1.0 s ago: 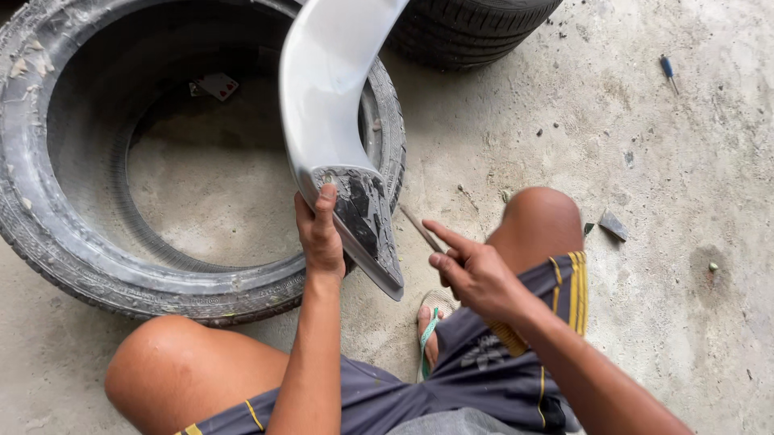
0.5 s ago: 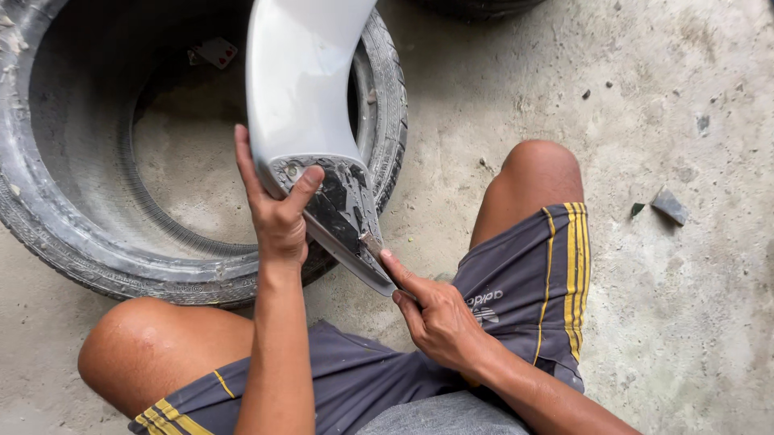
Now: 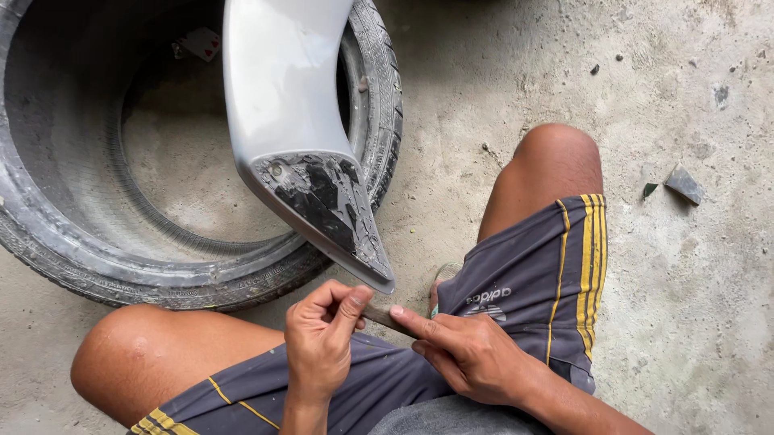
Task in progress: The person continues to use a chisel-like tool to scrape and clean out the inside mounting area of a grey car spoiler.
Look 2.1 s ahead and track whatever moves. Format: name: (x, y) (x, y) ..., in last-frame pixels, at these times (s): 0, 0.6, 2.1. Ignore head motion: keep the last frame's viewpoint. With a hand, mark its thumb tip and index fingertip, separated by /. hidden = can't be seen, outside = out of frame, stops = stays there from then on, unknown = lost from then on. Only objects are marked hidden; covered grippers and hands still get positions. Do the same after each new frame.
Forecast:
grey car spoiler: (293, 121) (295, 127) (294, 137)
chisel with yellow handle: (423, 335) (432, 312) (410, 310)
left hand: (357, 294)/(363, 311) (337, 207)/(293, 192) (333, 218)/(315, 201)
right hand: (421, 354)/(398, 318) (413, 304)/(397, 256) (389, 294)/(377, 264)

